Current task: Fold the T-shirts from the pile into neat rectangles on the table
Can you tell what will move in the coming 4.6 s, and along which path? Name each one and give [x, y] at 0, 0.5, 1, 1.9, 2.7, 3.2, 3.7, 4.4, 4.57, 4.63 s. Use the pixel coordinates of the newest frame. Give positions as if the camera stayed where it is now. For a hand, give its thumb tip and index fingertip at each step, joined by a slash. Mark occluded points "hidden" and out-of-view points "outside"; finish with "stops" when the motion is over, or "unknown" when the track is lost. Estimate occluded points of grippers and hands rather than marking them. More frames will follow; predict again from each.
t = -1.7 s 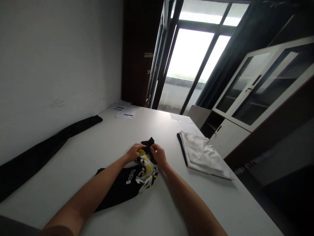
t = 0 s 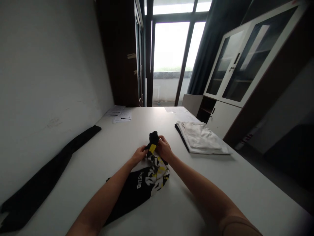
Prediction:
black T-shirt with yellow and white print: [145, 177] [135, 177] [132, 171] [131, 162] [135, 160] [137, 155] [138, 153] [133, 172] stops
left hand: [150, 151]/[150, 151] [132, 144]/[132, 145] [120, 141]/[119, 140] [122, 147]/[120, 148] [129, 152]/[132, 151] [112, 146]/[113, 144] [129, 152]/[131, 145] [119, 147]/[121, 147] [127, 150]/[128, 151] [130, 151]/[129, 154]
right hand: [157, 140]/[158, 139] [161, 141]/[162, 142] [165, 139]/[166, 140] [155, 153]/[155, 154] [144, 162]/[142, 161] [159, 157]/[159, 157] [140, 166]/[137, 155] [145, 175]/[148, 179] [140, 165]/[141, 167] [140, 166]/[140, 166]

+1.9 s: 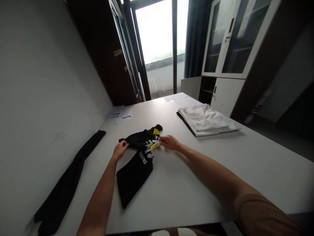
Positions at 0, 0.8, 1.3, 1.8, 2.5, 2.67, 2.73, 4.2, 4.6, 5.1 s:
black T-shirt with yellow and white print: [140, 157] [144, 155] [145, 150] [145, 148] [144, 166] [144, 167] [144, 167] [151, 160] [151, 162] [152, 162]
left hand: [128, 145]/[128, 146] [137, 149]/[140, 146] [119, 146]/[120, 145] [137, 148]/[137, 141] [126, 146]/[128, 146] [134, 147]/[136, 148] [137, 148]/[137, 150] [164, 166]/[161, 168] [144, 141]/[143, 138] [139, 142]/[136, 137]
right hand: [161, 144]/[162, 145] [153, 155]/[150, 154] [166, 147]/[167, 147] [150, 160]/[145, 150] [155, 167]/[159, 170] [149, 158]/[150, 160] [149, 159]/[149, 159] [174, 123]/[172, 126] [160, 136]/[162, 138] [174, 164]/[179, 167]

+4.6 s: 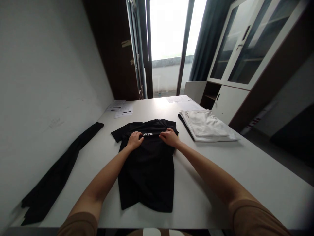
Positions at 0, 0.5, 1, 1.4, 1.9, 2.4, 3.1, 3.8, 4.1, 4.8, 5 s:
black T-shirt with yellow and white print: [147, 161] [148, 161] [151, 162] [150, 161] [148, 171] [149, 169] [150, 163] [148, 158] stops
left hand: [143, 138]/[142, 136] [137, 139]/[135, 134] [140, 160]/[143, 154] [124, 190]/[126, 195] [111, 203]/[112, 202] [144, 137]/[145, 134] [139, 127]/[139, 124] [136, 124]/[135, 124] [136, 125]/[137, 124] [138, 124]/[139, 122] [138, 124]/[139, 120]
right hand: [160, 136]/[161, 138] [171, 166]/[176, 169] [177, 182]/[168, 173] [183, 178]/[181, 183] [191, 182]/[186, 184] [157, 140]/[156, 135] [165, 129]/[165, 127] [180, 123]/[181, 124] [179, 124]/[182, 125] [166, 121]/[167, 120] [157, 123]/[157, 119]

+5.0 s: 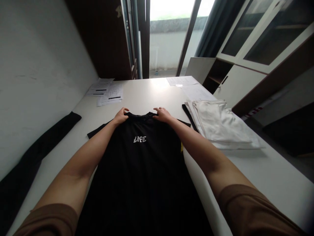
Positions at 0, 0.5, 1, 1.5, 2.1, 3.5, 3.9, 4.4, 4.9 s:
black T-shirt with yellow and white print: [140, 167] [141, 166] [141, 165] [142, 157] [132, 156] [129, 157] stops
left hand: [127, 118]/[129, 111] [126, 115]/[126, 114] [125, 112]/[124, 111] [114, 113]/[113, 113] [98, 119]/[92, 117] [102, 130]/[97, 126] [126, 138]/[126, 130] [182, 206]/[181, 195] [178, 211]/[177, 207]
right hand: [153, 117]/[153, 110] [155, 115]/[157, 113] [154, 112]/[156, 109] [152, 108]/[155, 106] [167, 114]/[172, 117] [174, 110]/[174, 109] [166, 115]/[167, 111] [166, 118]/[168, 122] [170, 116]/[169, 117]

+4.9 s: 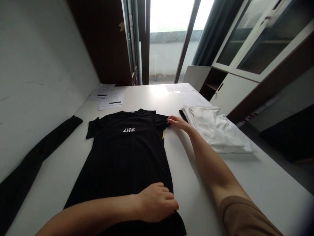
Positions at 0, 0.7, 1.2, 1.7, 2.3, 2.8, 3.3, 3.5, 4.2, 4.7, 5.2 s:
left hand: [174, 213]/[173, 209] [174, 214]/[175, 209] [173, 215]/[174, 211] [147, 148]/[150, 143] [115, 120]/[111, 116] [102, 122]/[99, 120] [135, 121]/[133, 115] [130, 119]/[127, 114] [165, 157]/[170, 153] [175, 199]/[176, 199] [173, 199]/[175, 200]
right hand: [167, 121]/[167, 122] [168, 115]/[170, 113] [169, 116]/[171, 115] [163, 112]/[164, 110] [160, 119]/[164, 115] [166, 121]/[170, 117] [162, 124]/[162, 119] [164, 124]/[164, 120] [168, 120]/[170, 122] [167, 119]/[167, 120] [167, 116]/[168, 112]

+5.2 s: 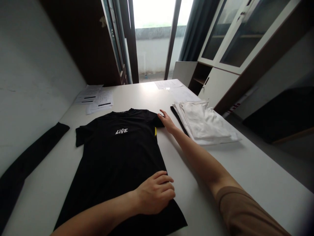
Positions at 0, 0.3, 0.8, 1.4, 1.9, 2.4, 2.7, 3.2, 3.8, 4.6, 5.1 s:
black T-shirt with yellow and white print: [121, 161] [120, 161] [121, 162] [121, 163] [122, 163] [123, 163] [123, 166] [122, 166] [124, 166] stops
left hand: [169, 197]/[172, 198] [169, 198]/[172, 198] [169, 198]/[171, 199] [174, 209]/[174, 210] outside/[177, 220] [174, 221]/[179, 212] [172, 232]/[184, 222] outside/[180, 235] [170, 208]/[176, 196] [107, 129]/[102, 126] [96, 128]/[90, 125]
right hand: [158, 114]/[159, 110] [154, 118]/[153, 112] [160, 112]/[159, 108] [160, 111]/[159, 109] [162, 112]/[161, 111] [161, 112]/[159, 112] [162, 112]/[159, 112] [162, 112]/[160, 113] [165, 112]/[162, 113] [146, 122]/[148, 116] [156, 119]/[157, 115]

